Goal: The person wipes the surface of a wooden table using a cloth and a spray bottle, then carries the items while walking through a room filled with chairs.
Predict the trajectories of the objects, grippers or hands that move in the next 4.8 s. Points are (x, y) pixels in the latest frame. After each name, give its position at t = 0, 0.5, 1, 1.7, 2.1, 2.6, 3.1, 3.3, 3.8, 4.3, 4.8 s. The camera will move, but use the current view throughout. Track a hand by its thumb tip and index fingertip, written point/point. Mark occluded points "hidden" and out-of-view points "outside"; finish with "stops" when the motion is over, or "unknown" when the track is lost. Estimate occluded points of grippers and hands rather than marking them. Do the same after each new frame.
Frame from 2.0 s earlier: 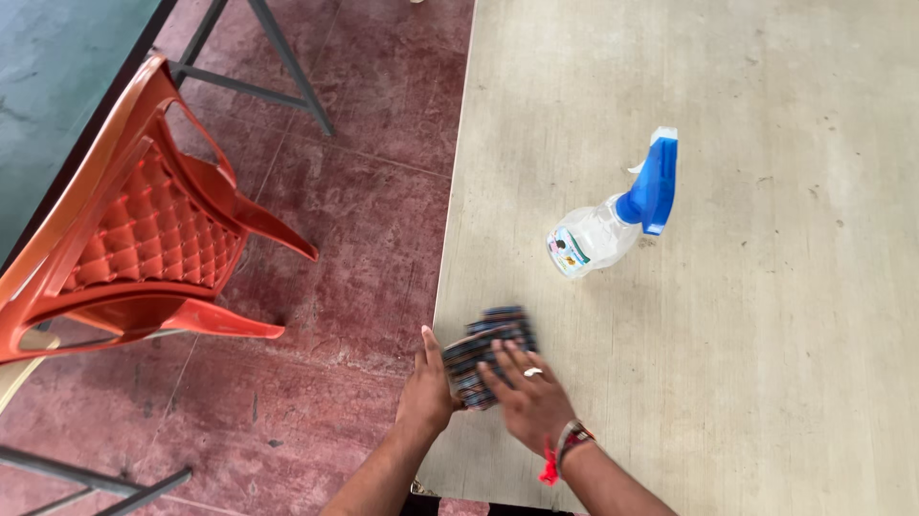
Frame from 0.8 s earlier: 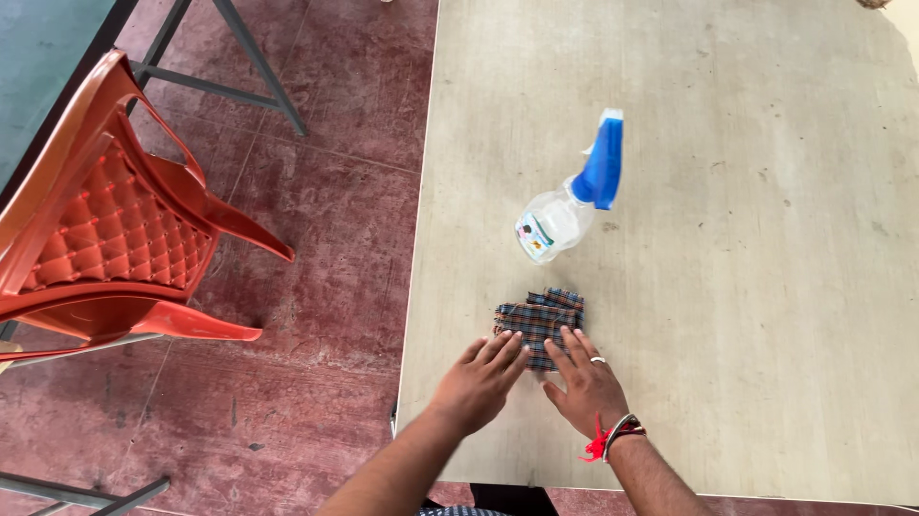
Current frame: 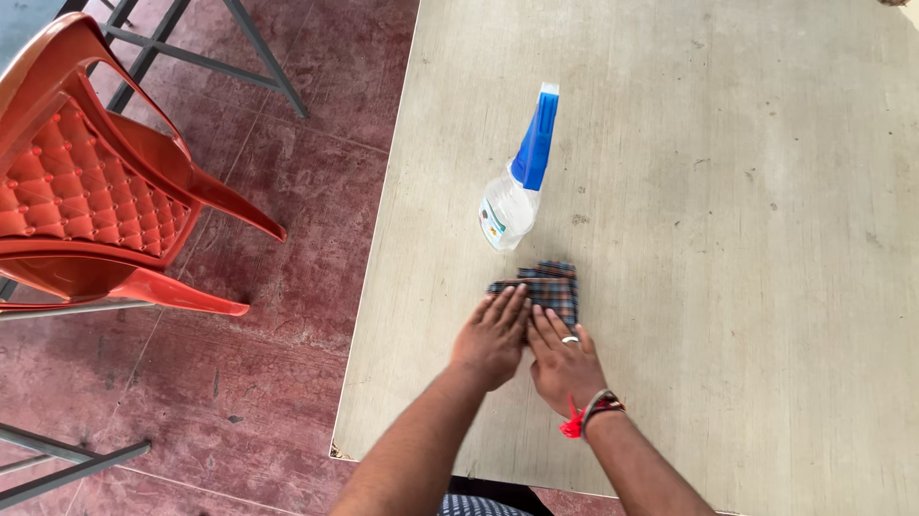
dark plaid cloth: (537, 298) (489, 317) (452, 284) (454, 281) (454, 294) (530, 313) (555, 304) (624, 301) (636, 302) (656, 302) (655, 316)
left hand: (525, 339)/(527, 300) (467, 362)/(470, 317) (430, 320)/(440, 283) (442, 351)/(436, 298) (436, 375)/(430, 307) (494, 415)/(500, 330) (513, 422)/(514, 331) (528, 422)/(518, 329) (532, 425)/(523, 329) (544, 405)/(553, 315) (548, 400)/(559, 308)
right hand: (537, 361)/(530, 323) (495, 377)/(491, 342) (458, 348)/(453, 310) (473, 351)/(455, 309) (469, 360)/(450, 321) (544, 377)/(523, 336) (566, 363)/(550, 326) (620, 356)/(614, 316) (625, 335)/(634, 320) (642, 343)/(644, 313) (632, 355)/(636, 316)

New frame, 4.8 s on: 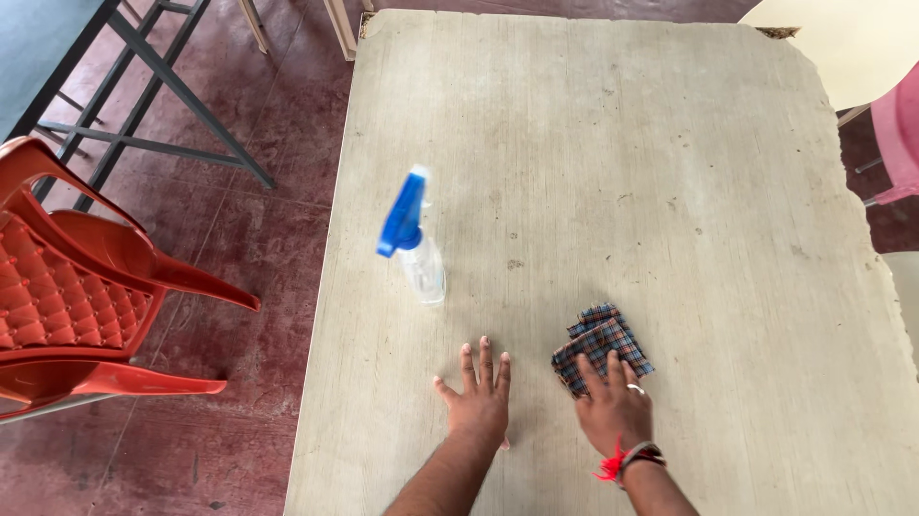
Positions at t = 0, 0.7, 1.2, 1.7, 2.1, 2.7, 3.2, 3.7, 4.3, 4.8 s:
dark plaid cloth: (600, 351) (614, 371) (538, 337) (518, 286) (537, 292) (592, 379) (652, 345) (731, 361) (666, 338) (707, 369)
left hand: (503, 451)/(505, 354) (498, 442)/(498, 345) (498, 444)/(499, 347) (496, 440)/(501, 346) (498, 437)/(501, 346) (495, 440)/(500, 345) (551, 431)/(547, 343) (585, 434)/(569, 336) (590, 441)/(576, 341) (590, 441)/(577, 341)
right hand: (583, 394)/(583, 353) (592, 418)/(597, 382) (535, 392)/(531, 349) (513, 328)/(510, 299) (527, 337)/(525, 306) (594, 420)/(584, 391) (646, 392)/(643, 357) (724, 405)/(727, 372) (660, 383)/(650, 345) (703, 411)/(701, 375)

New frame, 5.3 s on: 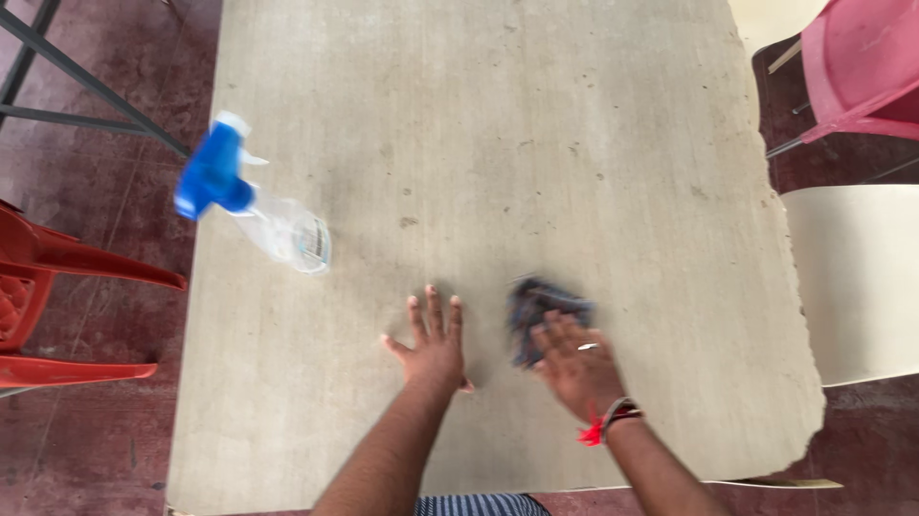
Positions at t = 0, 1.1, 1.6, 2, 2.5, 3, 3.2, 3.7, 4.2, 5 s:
dark plaid cloth: (547, 318) (565, 293) (628, 319) (612, 322) (620, 311) (562, 273) (614, 247) (616, 269) (672, 313) (589, 373)
left hand: (468, 394)/(455, 298) (476, 390)/(453, 296) (468, 397)/(443, 302) (537, 384)/(513, 288) (552, 392)/(538, 297) (554, 387)/(538, 292) (552, 388)/(538, 294) stops
right hand: (541, 366)/(541, 328) (552, 339)/(553, 303) (603, 364)/(613, 326) (597, 372)/(597, 334) (617, 357)/(614, 320) (574, 312)/(564, 282) (594, 288)/(599, 255) (611, 312)/(606, 279) (669, 358)/(666, 324) (619, 416)/(595, 392)

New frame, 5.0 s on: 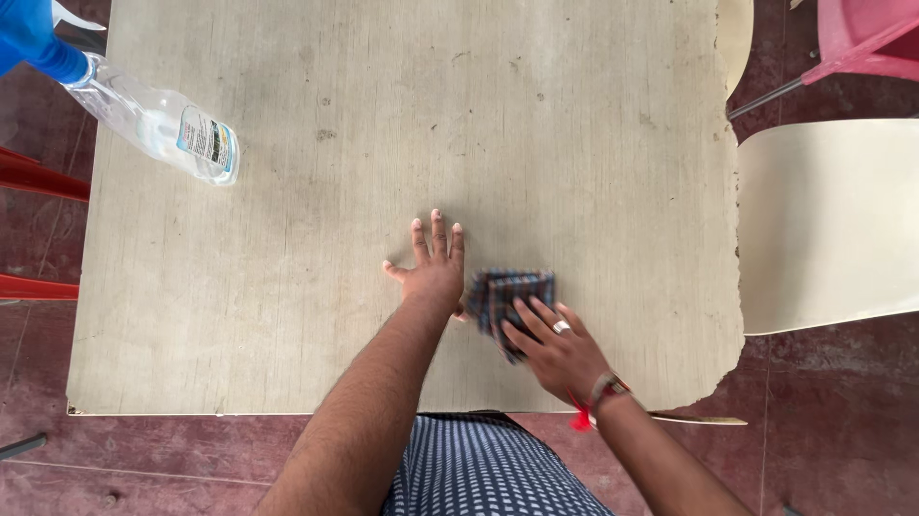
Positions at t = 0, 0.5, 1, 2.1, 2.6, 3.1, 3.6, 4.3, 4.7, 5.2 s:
dark plaid cloth: (510, 308) (547, 309) (572, 309) (689, 328) (696, 312) (651, 256) (610, 231) (629, 217) (647, 179) (617, 176)
left hand: (460, 323)/(458, 225) (462, 318)/(455, 221) (464, 319)/(457, 220) (456, 316)/(450, 220) (481, 323)/(463, 227) stops
right hand: (534, 352)/(512, 327) (551, 351)/(542, 318) (560, 355)/(562, 318) (644, 344)/(661, 315) (651, 343)/(664, 309) (647, 291)/(637, 264) (607, 269)/(599, 237) (612, 248)/(611, 219) (626, 215)/(633, 181) (592, 211)/(601, 172)

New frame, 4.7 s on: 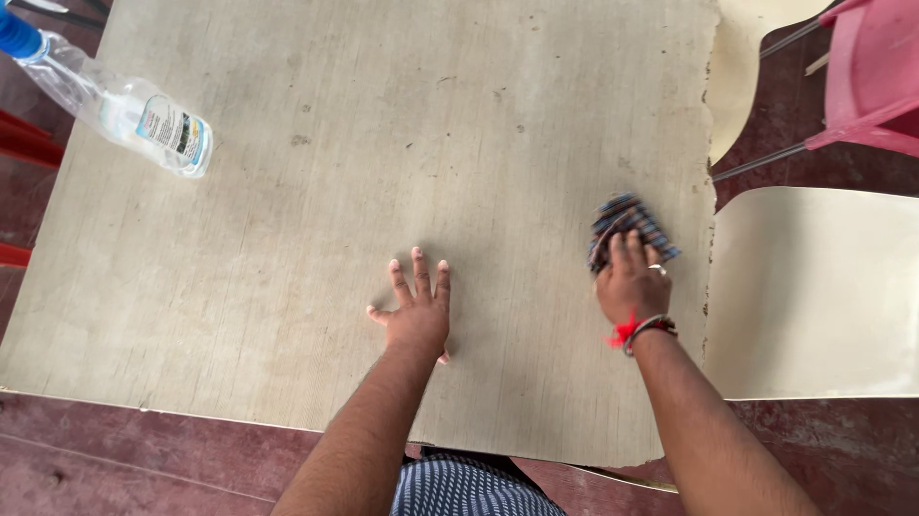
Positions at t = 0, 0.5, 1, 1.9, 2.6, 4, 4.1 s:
dark plaid cloth: (629, 235) (600, 228) (517, 291) (472, 228) (463, 259) stops
clear spray bottle with blue trigger head: (101, 99) (101, 99) (101, 99) (101, 99) (107, 44) (547, 232) (548, 230)
left hand: (440, 364)/(445, 263) (440, 365)/(444, 264) (443, 363)/(442, 260) (409, 297)/(398, 251) (195, 92)/(145, 58) (534, 232)/(544, 202) (536, 229)/(545, 200)
right hand: (608, 268)/(618, 234) (575, 260)/(587, 222) (518, 338)/(512, 299) (463, 274)/(469, 232) (429, 308)/(453, 269) (613, 204)/(591, 216) (617, 203)/(594, 215)

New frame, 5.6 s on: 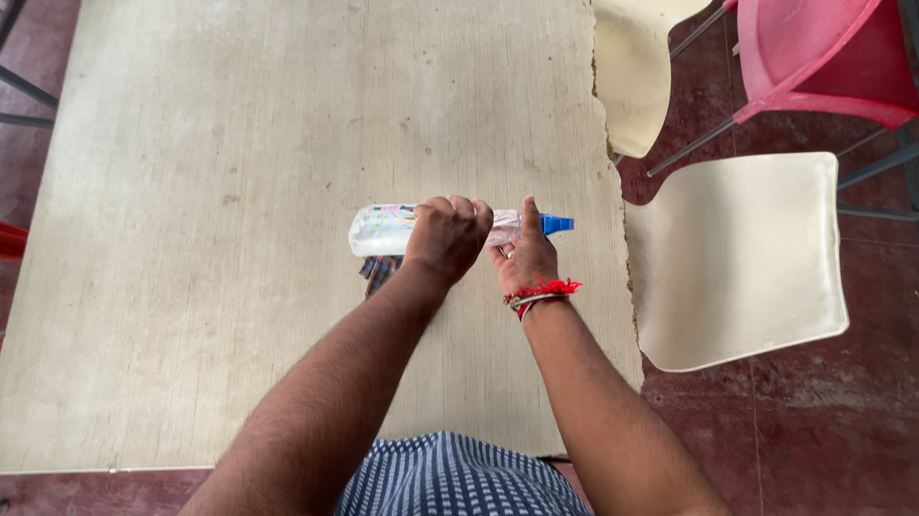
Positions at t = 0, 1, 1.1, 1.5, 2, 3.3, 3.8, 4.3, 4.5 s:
dark plaid cloth: (383, 274) (383, 274) (383, 274) (401, 284) (561, 285) (538, 189) (567, 253) (545, 224) (527, 206)
clear spray bottle with blue trigger head: (459, 229) (266, 196) stops
left hand: (467, 235)/(469, 204) (313, 216)/(276, 189) (313, 219)/(274, 195) (366, 312)/(323, 282) (445, 341)/(395, 264) (457, 335)/(411, 258) stops
right hand: (536, 200)/(516, 211) (491, 286)/(507, 280) (473, 292)/(494, 275) (428, 330)/(432, 296) (562, 315)/(580, 303) (533, 226)/(531, 193) (575, 288)/(571, 262) (550, 254)/(546, 226) (530, 239)/(526, 209)

